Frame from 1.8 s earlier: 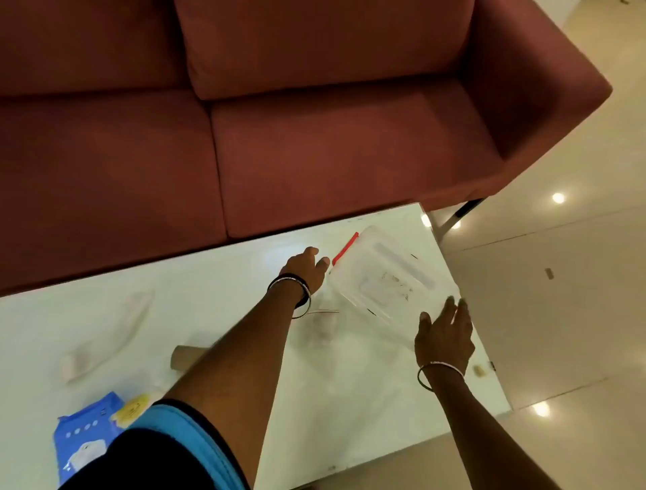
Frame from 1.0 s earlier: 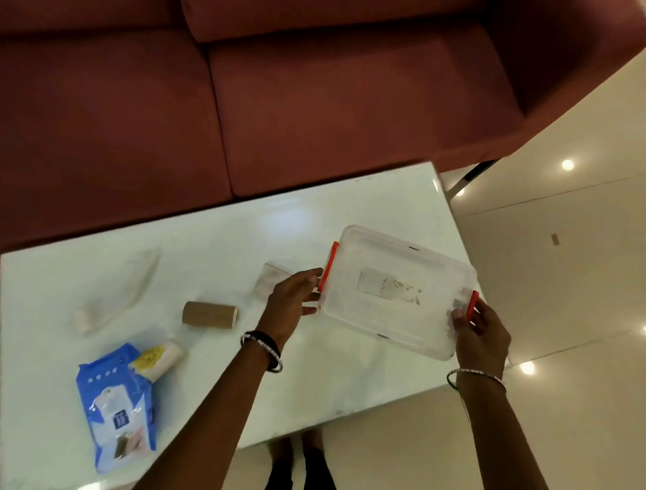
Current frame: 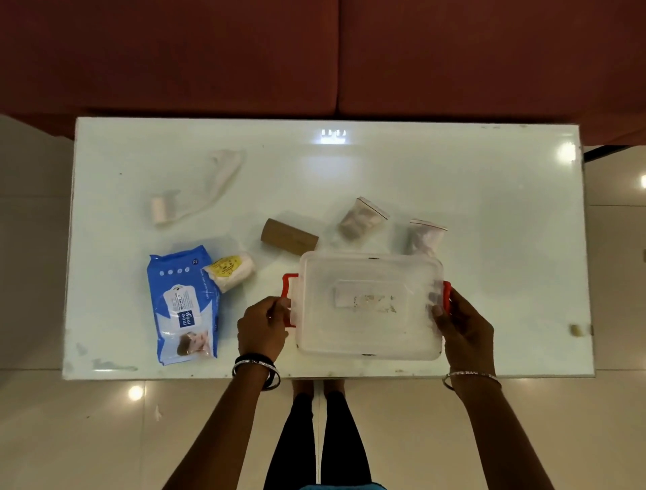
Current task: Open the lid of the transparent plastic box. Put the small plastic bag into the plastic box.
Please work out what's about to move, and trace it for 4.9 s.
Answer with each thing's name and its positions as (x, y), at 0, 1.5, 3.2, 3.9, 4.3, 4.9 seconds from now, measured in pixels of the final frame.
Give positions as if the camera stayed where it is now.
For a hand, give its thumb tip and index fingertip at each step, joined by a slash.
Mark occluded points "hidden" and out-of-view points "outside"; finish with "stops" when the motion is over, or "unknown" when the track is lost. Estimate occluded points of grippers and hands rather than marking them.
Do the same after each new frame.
transparent plastic lid: (369, 305) (368, 309) (490, 284) (484, 274) stops
small zip bag with white contents: (425, 237) (425, 237) (425, 237) (425, 235) (455, 217) (337, 283)
left hand: (282, 300)/(288, 302) (293, 304)/(301, 308) (296, 310)/(306, 309) (298, 311)/(309, 300) (300, 310)/(308, 298) (283, 278)/(288, 273)
right hand: (433, 310)/(444, 284) (294, 322)/(294, 282) (451, 352)/(449, 348) (412, 229)/(443, 232) (424, 214)/(456, 221) (321, 289)/(344, 283)

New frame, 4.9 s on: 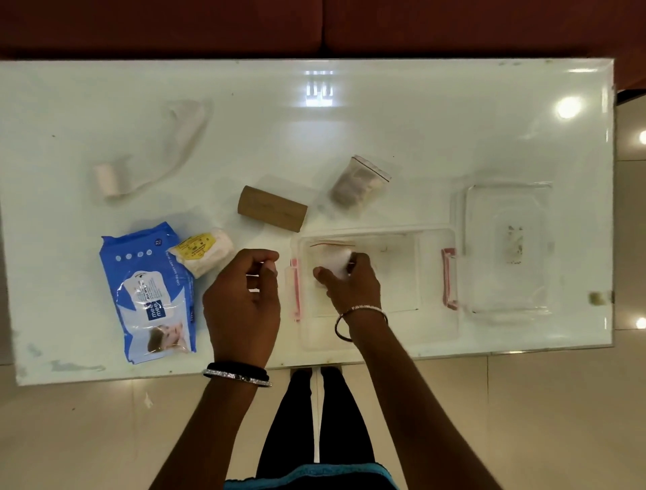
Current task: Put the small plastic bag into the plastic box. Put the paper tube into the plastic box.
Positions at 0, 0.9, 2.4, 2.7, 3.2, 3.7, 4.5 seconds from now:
small zip bag with brownish contents: (357, 183) (357, 183) (363, 265) stops
brown paper tube: (273, 209) (273, 209) (273, 209) (277, 211) (287, 207) (394, 225) (349, 305)
left hand: (266, 260)/(273, 253) (341, 159)/(339, 159) (274, 233)/(276, 228) (266, 228)/(260, 191) (278, 223)/(272, 187) (300, 249)/(273, 207) (297, 286)/(287, 278)
right hand: (315, 269)/(341, 260) (403, 172)/(408, 167) (366, 249)/(385, 252) (365, 218)/(375, 229) (290, 216)/(293, 183) (404, 249)/(416, 214) (361, 323)/(362, 292)

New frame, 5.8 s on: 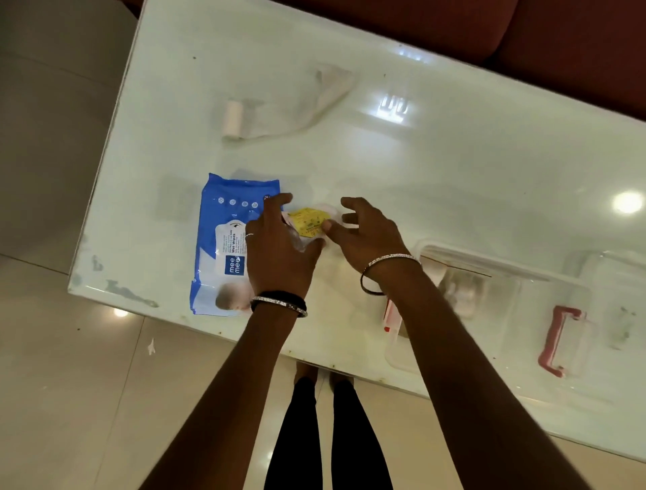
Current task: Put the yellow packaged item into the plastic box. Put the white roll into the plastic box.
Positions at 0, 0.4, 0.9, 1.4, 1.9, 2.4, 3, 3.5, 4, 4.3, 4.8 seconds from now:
yellow and white packaged item: (311, 223) (335, 242) (434, 318) (520, 354) (512, 298) stops
white gauze roll: (233, 119) (233, 119) (233, 119) (233, 119) (233, 119) (233, 119) (233, 119) (246, 119) (324, 172) (368, 191) (424, 241)
left hand: (326, 236)/(288, 196) (353, 262)/(322, 209) (438, 305)/(421, 280) (449, 324)/(445, 301) (415, 311)/(429, 284) (382, 283)/(384, 262) (220, 148)/(222, 148) (252, 117)/(234, 120) (338, 170)/(316, 165) (354, 187)/(363, 199) (403, 236)/(399, 194)
right hand: (322, 222)/(341, 200) (355, 211)/(355, 216) (463, 326)/(461, 284) (512, 353)/(534, 344) (505, 302)/(532, 308) (521, 292)/(533, 312) (338, 174)/(351, 190) (324, 166)/(334, 181) (368, 157)/(369, 153) (364, 205)/(375, 185) (412, 257)/(414, 223)

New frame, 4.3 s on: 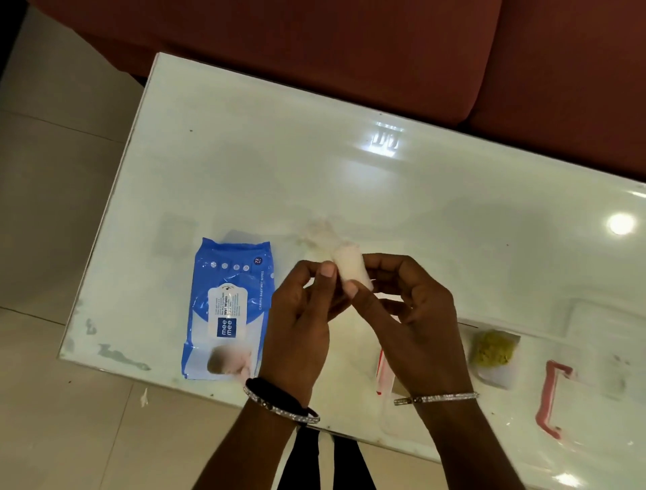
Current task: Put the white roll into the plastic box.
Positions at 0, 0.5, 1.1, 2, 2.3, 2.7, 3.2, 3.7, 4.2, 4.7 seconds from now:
white gauze roll: (351, 267) (404, 320) (388, 335) (365, 364) (368, 368) (367, 357) (360, 358) (373, 370) (363, 365) (370, 366)
left hand: (336, 267)/(347, 273) (382, 320)/(378, 274) (384, 353)/(379, 313) (364, 382)/(365, 342) (359, 370)/(364, 342) (360, 367)/(361, 344) (356, 370)/(354, 340) (356, 376)/(365, 360) (354, 375)/(359, 352) (357, 367)/(368, 348)
right hand: (347, 283)/(357, 262) (393, 337)/(394, 303) (412, 366)/(403, 316) (390, 370)/(381, 351) (373, 393)/(383, 361) (365, 394)/(368, 343) (375, 387)/(376, 337) (368, 383)/(376, 353) (381, 382)/(381, 333) (378, 377)/(375, 344)

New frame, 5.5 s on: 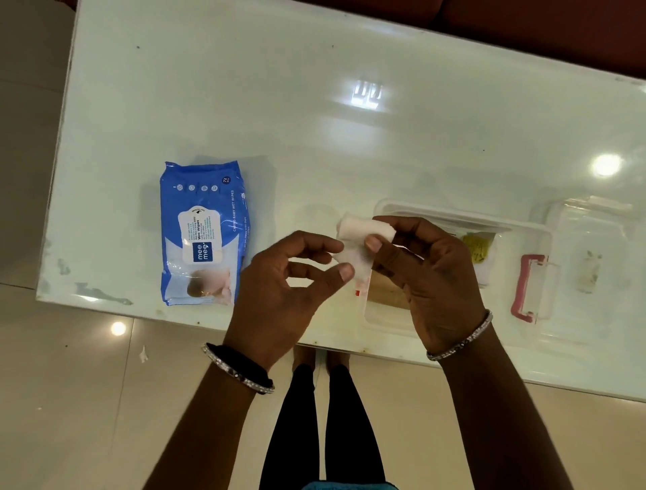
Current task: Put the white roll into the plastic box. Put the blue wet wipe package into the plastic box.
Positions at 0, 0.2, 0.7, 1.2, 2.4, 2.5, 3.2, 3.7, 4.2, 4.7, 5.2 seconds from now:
white gauze roll: (366, 230) (367, 229) (387, 227) (362, 243) (365, 257) (365, 258) (493, 299) (446, 300) (436, 295) (436, 295) hidden
blue wet wipe package: (203, 233) (203, 233) (203, 233) (203, 233) (203, 233) (203, 233) (203, 233) (203, 233) (203, 233) (203, 233) (194, 246)
left hand: (351, 267)/(339, 246) (363, 265)/(345, 237) (346, 277)/(343, 267) (356, 243)/(352, 225) (356, 252)/(362, 251) (359, 258)/(365, 248) (380, 279)/(385, 253) (381, 276)/(387, 255) (306, 246)/(302, 230) (167, 292)/(140, 294) (184, 289)/(199, 282)
right hand: (376, 244)/(376, 221) (377, 246)/(378, 221) (391, 245)/(395, 219) (368, 265)/(368, 224) (368, 273)/(372, 245) (382, 257)/(377, 237) (476, 302)/(489, 285) (434, 294)/(449, 295) (451, 252)/(456, 274) (234, 183)/(240, 190) (182, 189)/(196, 196)

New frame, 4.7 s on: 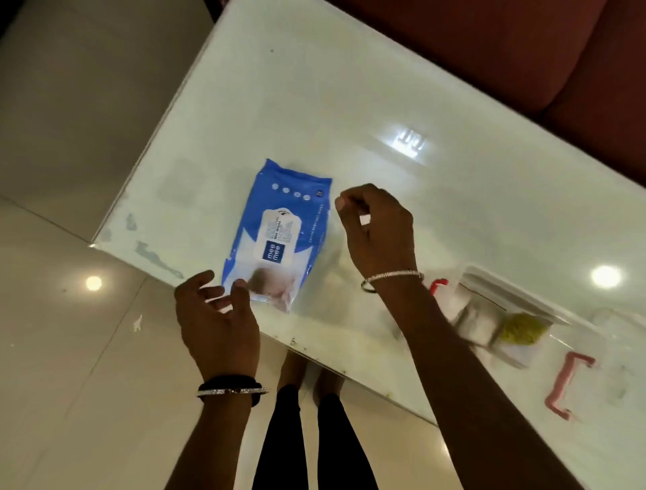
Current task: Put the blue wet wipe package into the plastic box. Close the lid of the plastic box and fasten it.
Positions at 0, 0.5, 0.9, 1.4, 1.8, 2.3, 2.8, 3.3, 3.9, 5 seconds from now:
transparent plastic lid: (618, 374) (618, 374) (618, 374) (618, 374) (618, 374) (618, 374) (618, 374) (618, 374) (618, 374) outside
blue wet wipe package: (280, 235) (270, 242) (277, 255) (364, 290) (486, 324) (529, 356) (500, 344) (499, 322) (579, 354) (579, 354)
left hand: (241, 280)/(213, 273) (250, 280)/(259, 277) (238, 286)/(249, 275) (316, 291)/(316, 276) (426, 305)/(425, 292) (448, 305)/(461, 307) (477, 372)/(496, 327) (459, 343)/(486, 284) outside outside
right hand: (343, 200)/(342, 206) (275, 185)/(288, 197) (307, 199)/(313, 215) (450, 266)/(433, 268) (581, 324)/(573, 334) (593, 369)/(585, 372) (512, 356)/(569, 349) (476, 344)/(535, 315) (626, 469)/(626, 457) outside

